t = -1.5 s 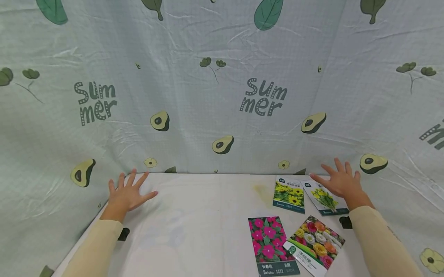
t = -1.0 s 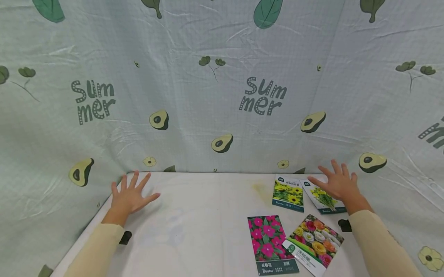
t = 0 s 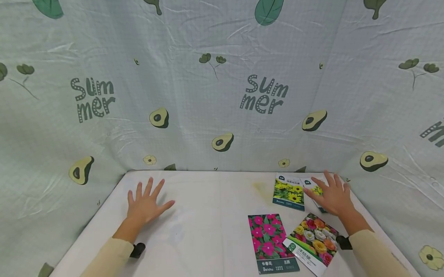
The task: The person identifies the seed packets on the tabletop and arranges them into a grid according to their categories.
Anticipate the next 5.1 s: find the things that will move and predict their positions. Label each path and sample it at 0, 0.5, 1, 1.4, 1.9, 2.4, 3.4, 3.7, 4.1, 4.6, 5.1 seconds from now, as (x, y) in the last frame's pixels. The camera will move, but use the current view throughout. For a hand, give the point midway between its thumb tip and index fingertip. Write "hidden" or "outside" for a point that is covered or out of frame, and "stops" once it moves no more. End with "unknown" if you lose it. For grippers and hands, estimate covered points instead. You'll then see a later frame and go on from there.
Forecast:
left hand: (166, 190) (178, 197) (194, 203) (206, 208) (219, 213) (236, 217) (263, 229) (267, 233) (274, 232) (278, 232) (278, 232)
right hand: (306, 185) (304, 192) (301, 199) (298, 205) (295, 211) (296, 215) (297, 223) (298, 224) (299, 227) stops

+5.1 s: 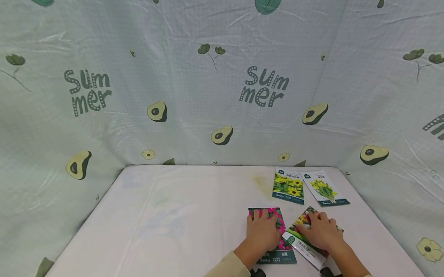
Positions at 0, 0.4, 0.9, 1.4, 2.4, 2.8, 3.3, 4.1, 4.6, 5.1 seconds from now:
pink flower seed packet: (271, 235) (270, 235) (270, 235) (270, 235) (268, 235) (266, 235) (259, 235) (253, 236) (251, 236) (248, 237)
left hand: (278, 226) (279, 224) (279, 225) (280, 225) (279, 227) (277, 228) (271, 227) (266, 227) (264, 229) (261, 229)

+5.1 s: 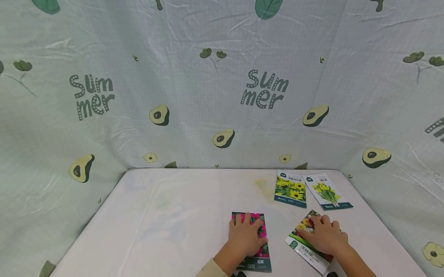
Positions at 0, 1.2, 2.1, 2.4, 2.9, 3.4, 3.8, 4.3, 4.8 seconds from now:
pink flower seed packet: (250, 241) (240, 241) (232, 242) (230, 242) (227, 241) (224, 241) (220, 241) (216, 240) (212, 240)
left hand: (263, 233) (253, 232) (245, 232) (242, 232) (240, 232) (237, 231) (234, 231) (229, 231) (226, 231)

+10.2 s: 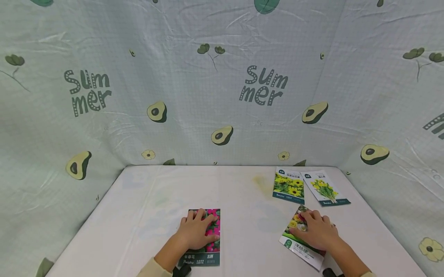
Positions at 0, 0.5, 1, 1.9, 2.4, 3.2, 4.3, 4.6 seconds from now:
multicolored flower seed packet: (308, 236) (307, 237) (305, 236) (303, 236) (301, 235) (300, 235) (297, 234) (295, 234)
right hand: (293, 223) (291, 223) (288, 223) (285, 224) (283, 223) (282, 222) (276, 224) (275, 225)

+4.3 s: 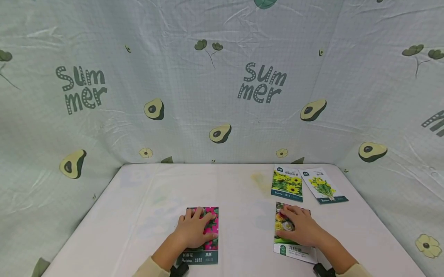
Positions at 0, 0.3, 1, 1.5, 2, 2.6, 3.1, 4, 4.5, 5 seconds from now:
multicolored flower seed packet: (295, 232) (294, 232) (290, 232) (286, 231) (285, 231) (283, 231) (279, 232) (275, 232) (270, 232) (267, 232)
right hand: (274, 222) (273, 223) (270, 224) (266, 224) (264, 224) (262, 225) (260, 225) (254, 225) (251, 225) (248, 225)

